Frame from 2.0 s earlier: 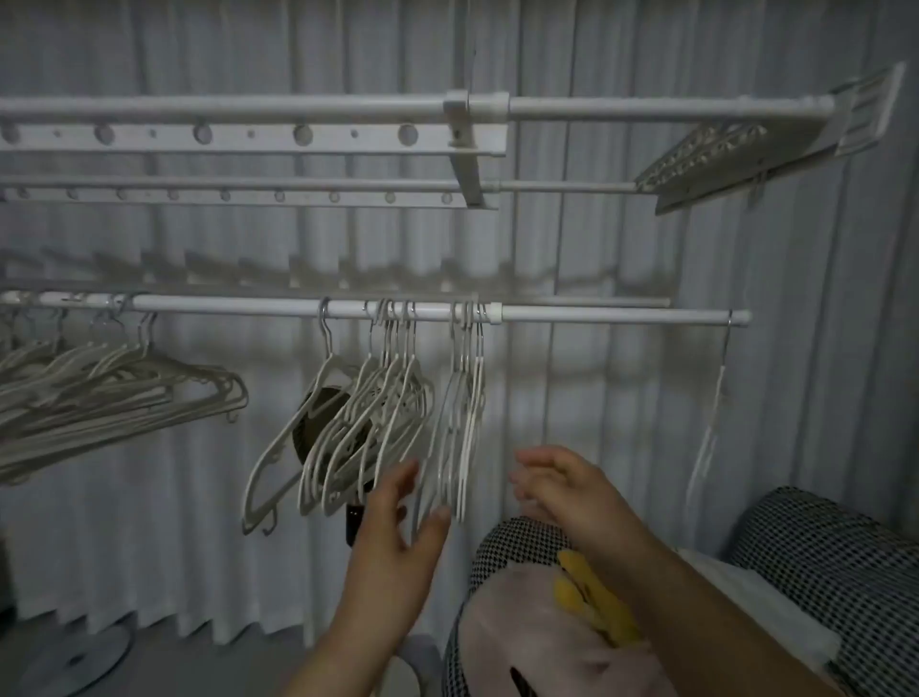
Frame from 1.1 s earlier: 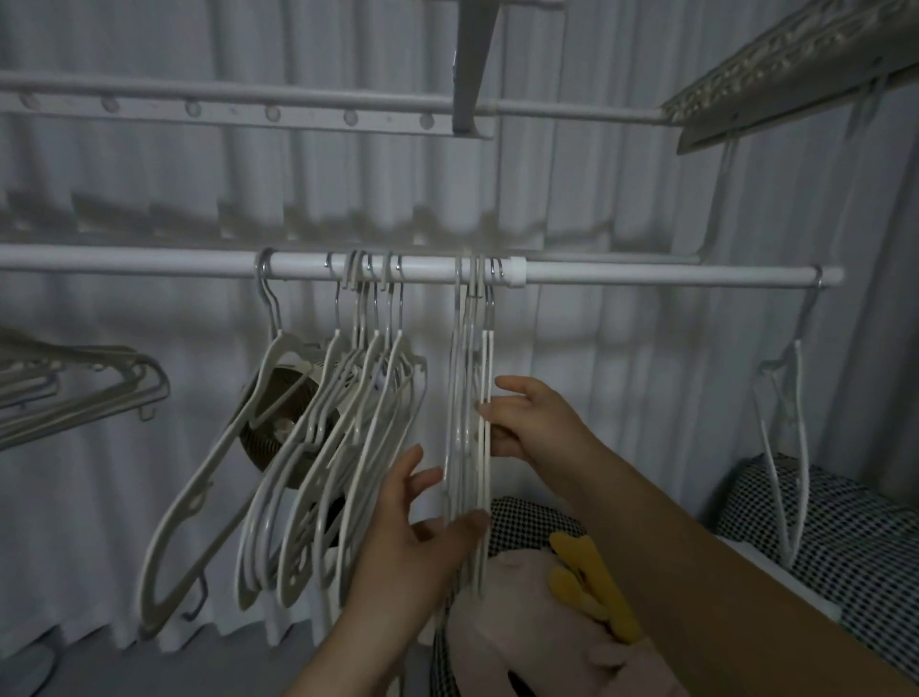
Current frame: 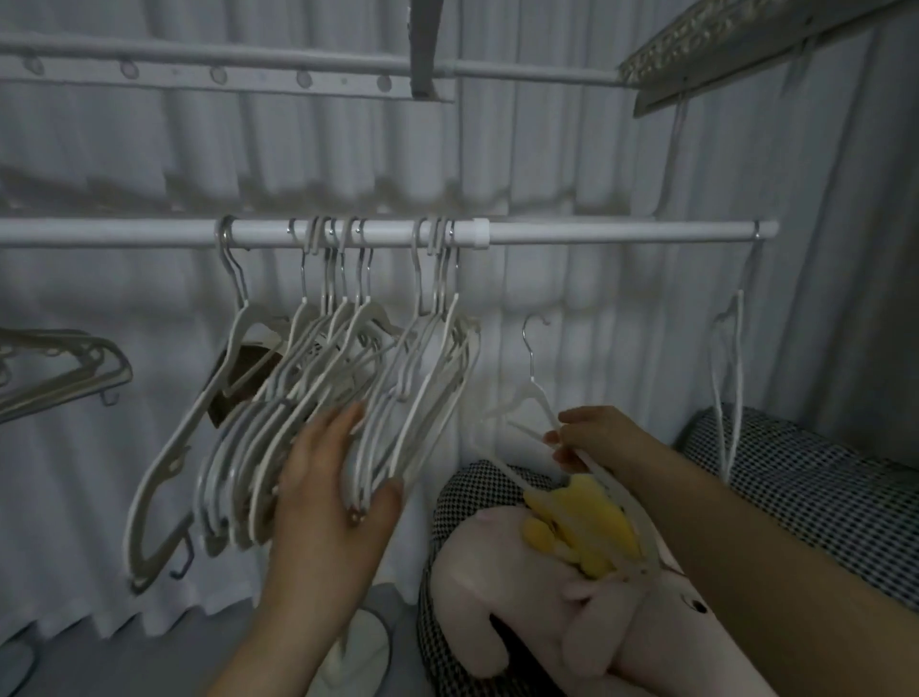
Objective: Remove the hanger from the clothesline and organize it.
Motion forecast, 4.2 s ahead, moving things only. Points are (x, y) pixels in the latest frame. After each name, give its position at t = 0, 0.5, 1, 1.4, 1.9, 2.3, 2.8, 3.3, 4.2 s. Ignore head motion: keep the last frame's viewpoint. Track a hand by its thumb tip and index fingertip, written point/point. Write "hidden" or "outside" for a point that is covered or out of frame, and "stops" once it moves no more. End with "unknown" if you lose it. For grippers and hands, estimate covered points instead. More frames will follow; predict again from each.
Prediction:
white plastic hanger: (560, 467) (747, 650) outside (530, 632) (586, 388) (543, 357) (564, 357) (588, 363) (600, 367)
white plastic hanger: (729, 381) (729, 381) (729, 381) (737, 376) (703, 384) (689, 384) (686, 385) (716, 389) (743, 362)
left hand: (406, 465)/(369, 388) (706, 669)/(712, 618) outside (541, 644)/(532, 643) (585, 371)/(580, 368) (540, 331)/(533, 330) (576, 334)/(567, 335) (624, 328)/(598, 324) (378, 432)/(365, 433)
right hand: (547, 440)/(551, 424) (736, 607)/(715, 575) outside/(775, 674) (755, 433)/(754, 399) (692, 380)/(726, 332) (683, 374)/(703, 330) (695, 371)/(704, 326) (721, 345)/(724, 301) (523, 382)/(510, 385)

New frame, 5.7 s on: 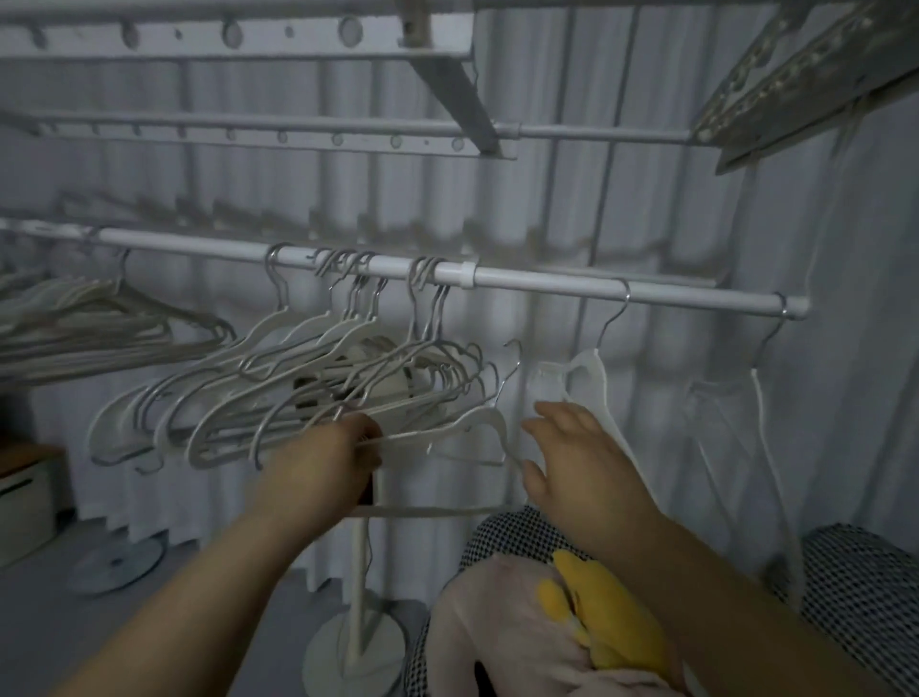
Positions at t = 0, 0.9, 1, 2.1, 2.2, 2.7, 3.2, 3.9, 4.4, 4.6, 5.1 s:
white plastic hanger: (603, 424) (603, 424) (603, 424) (568, 449) (560, 440) (551, 441) (567, 439) (619, 454) stops
white plastic hanger: (424, 460) outside outside (442, 470) (469, 435) (498, 411) (513, 428) (571, 446) stops
gray wire hanger: hidden hidden hidden hidden hidden hidden hidden (393, 396) (405, 387) (435, 373) (463, 434)
left hand: (375, 432)/(387, 442) outside/(94, 670) outside (423, 484)/(448, 441) (450, 447)/(475, 408) (498, 407)/(513, 376) (512, 416)/(521, 401) (335, 403)/(345, 382) (340, 373)/(330, 384) (366, 342)/(371, 348) (406, 408)/(398, 416)
right hand: (524, 452)/(519, 420) outside/(298, 695) outside (550, 388)/(548, 336) (561, 392)/(575, 334) (545, 377)/(580, 330) (559, 380)/(581, 343) (479, 389)/(483, 391) (509, 395)/(504, 390) (522, 399)/(515, 393) (553, 428)/(543, 419)

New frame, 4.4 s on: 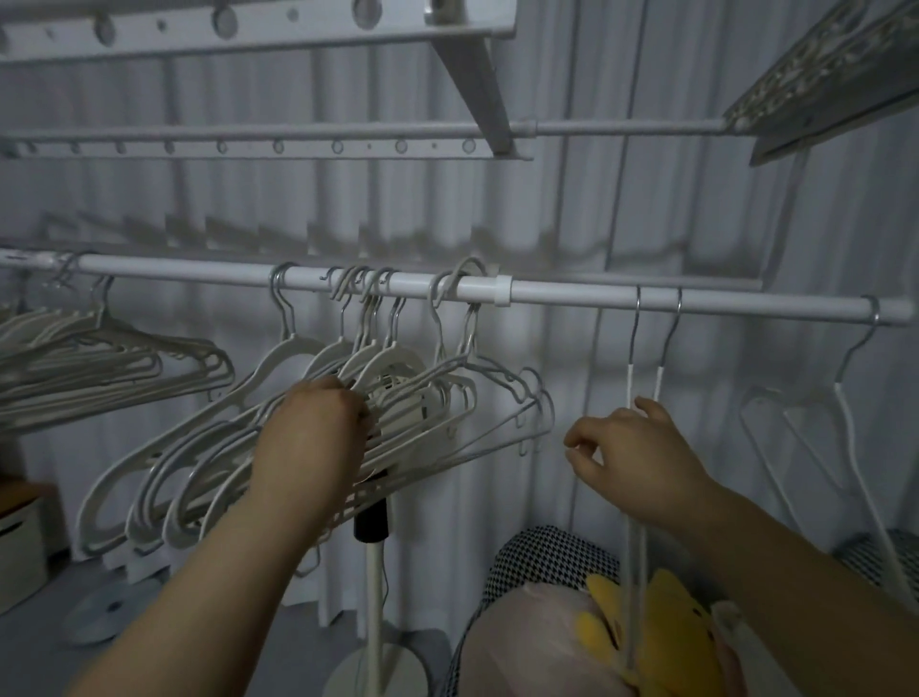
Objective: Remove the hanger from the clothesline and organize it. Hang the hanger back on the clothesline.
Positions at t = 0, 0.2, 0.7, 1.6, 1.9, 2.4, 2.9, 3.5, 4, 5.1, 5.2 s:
white plastic hanger: (649, 474) (649, 474) (649, 474) (649, 474) (649, 474) (649, 474) (649, 474) (705, 508) (705, 481) (652, 476) (652, 476)
white plastic hanger: (629, 474) (629, 474) (629, 474) (629, 474) (629, 474) (629, 474) (629, 474) (651, 503) (665, 479) (610, 471) (610, 471)
gray wire hanger: (438, 424) (473, 406) (512, 478) outside outside hidden outside (548, 478) (543, 482) stops
gray wire hanger: hidden hidden hidden hidden hidden hidden hidden hidden (438, 452) (467, 408) (471, 411)
left hand: (362, 412)/(351, 425) (392, 375)/(396, 380) (444, 451)/(433, 459) outside outside unknown
right hand: (561, 428)/(551, 420) (579, 433)/(565, 424) (622, 468)/(603, 453) outside outside outside (530, 552)/(524, 527) (636, 474)/(612, 404) (613, 437)/(598, 383) (579, 459)/(558, 408) (587, 462)/(563, 412)

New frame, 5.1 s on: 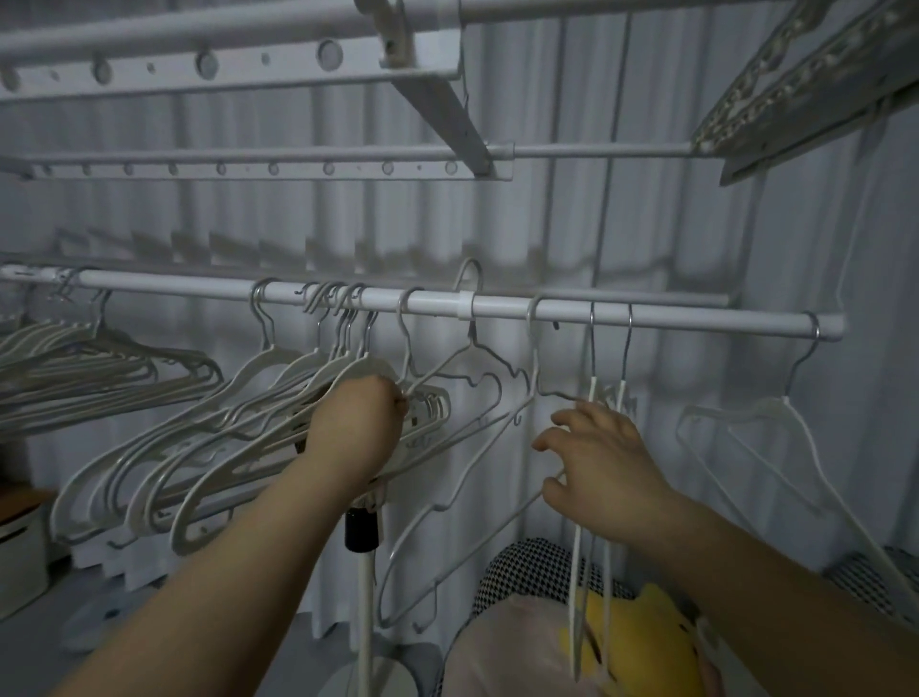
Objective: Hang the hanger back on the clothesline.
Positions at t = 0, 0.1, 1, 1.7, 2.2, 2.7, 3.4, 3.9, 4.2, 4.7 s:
gray wire hanger: (488, 481) (488, 481) (488, 481) (488, 481) (488, 481) (488, 481) (488, 481) (488, 481) (509, 490) (541, 489)
gray wire hanger: (431, 417) (435, 420) (238, 687) hidden outside outside outside (167, 681) (345, 521) (452, 457)
left hand: (399, 391)/(393, 405) (402, 395)/(397, 410) (96, 680)/(125, 665) unknown
right hand: (531, 465)/(517, 418) (537, 468)/(520, 421) (373, 510)/(377, 444) unknown

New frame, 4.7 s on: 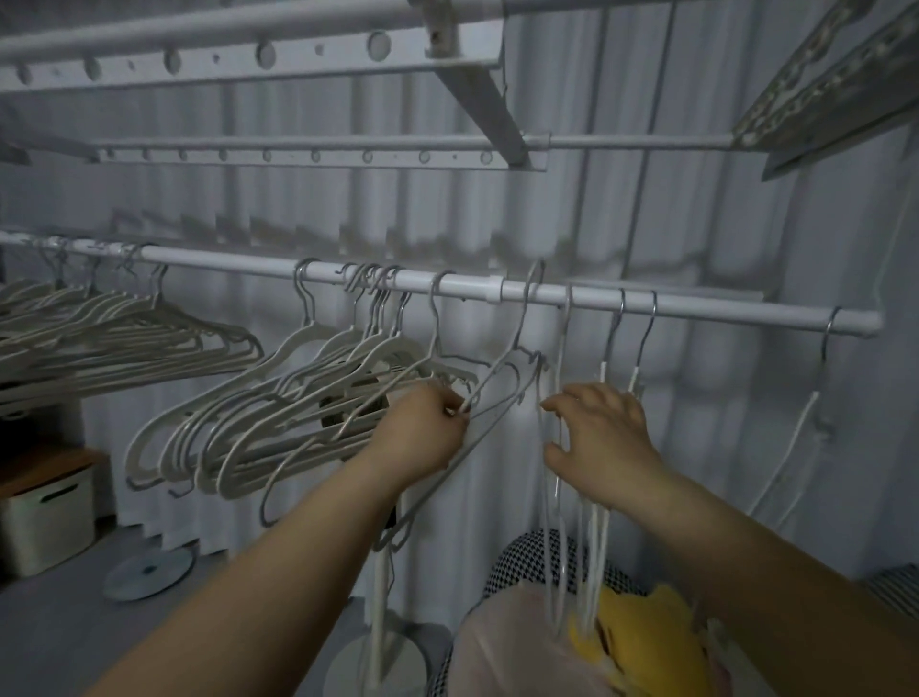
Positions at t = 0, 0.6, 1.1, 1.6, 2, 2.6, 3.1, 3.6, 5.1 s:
gray wire hanger: (474, 431) (539, 460) stops
gray wire hanger: (395, 424) (395, 424) (423, 439) (467, 445) (476, 447) (446, 463) (436, 478) (436, 478) (466, 462)
white plastic hanger: hidden (357, 400) (357, 400) (346, 395) (362, 397) (313, 500) (149, 621) outside (355, 442)
left hand: (462, 405)/(470, 414) (341, 355)/(346, 346) (317, 410)/(325, 389) (286, 424)/(279, 423) (327, 349)/(329, 352) (279, 445)/(272, 454) outside outside (361, 398)/(379, 381)
right hand: (537, 431)/(533, 383) (428, 367)/(429, 330) (423, 390)/(426, 347) (474, 396)/(477, 353) (488, 404)/(485, 362) (424, 448)/(423, 402) (204, 558)/(224, 553) outside (454, 414)/(461, 377)

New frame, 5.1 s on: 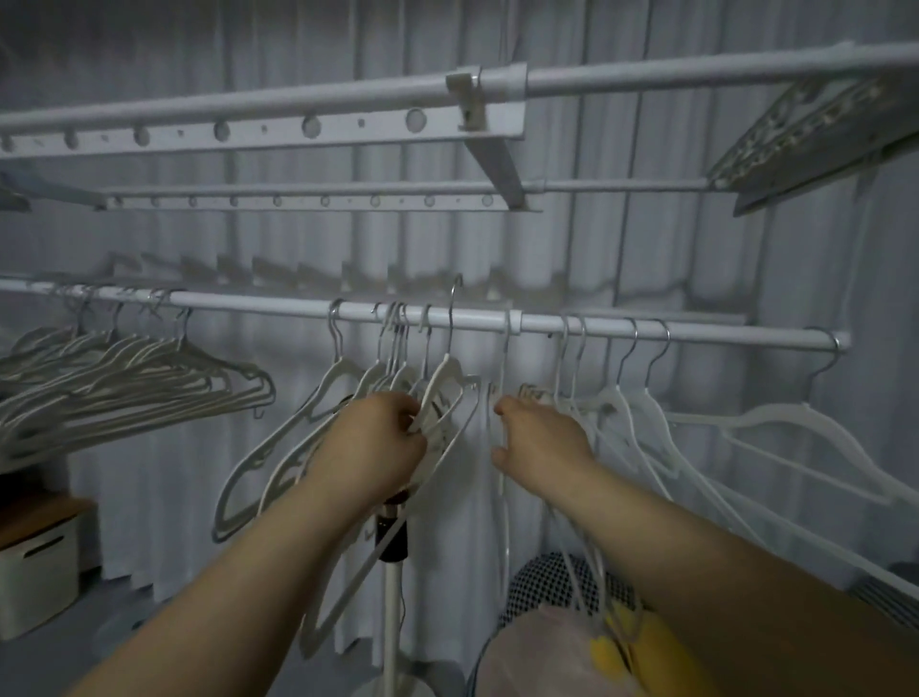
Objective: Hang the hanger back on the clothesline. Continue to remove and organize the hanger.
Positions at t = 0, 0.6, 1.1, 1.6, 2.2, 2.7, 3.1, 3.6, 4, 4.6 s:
gray wire hanger: (503, 481) (528, 468) (533, 464) (508, 461) (544, 461) (579, 463) (572, 457) (555, 468) (509, 464) (509, 464)
white plastic hanger: (409, 467) (448, 437) (491, 458) (483, 455) (527, 455) (556, 459) (556, 460) (536, 464) (491, 467) (491, 467)
gray wire hanger: hidden (407, 445) (407, 445) (390, 436) (412, 424) (434, 439) (402, 468) (405, 533) (217, 611) outside
left hand: (417, 426)/(427, 410) (451, 405)/(459, 392) (464, 395)/(461, 382) (370, 422)/(375, 406) (383, 390)/(390, 391) (411, 417)/(413, 429) (388, 454)/(388, 474) (370, 513)/(372, 517) (79, 644)/(66, 668) outside
right hand: (492, 437)/(493, 403) (511, 424)/(517, 394) (510, 412)/(518, 381) (464, 415)/(485, 354) (509, 417)/(507, 356) (532, 420)/(521, 365) (529, 415)/(518, 363) (518, 451)/(505, 386) (311, 533)/(315, 492) outside

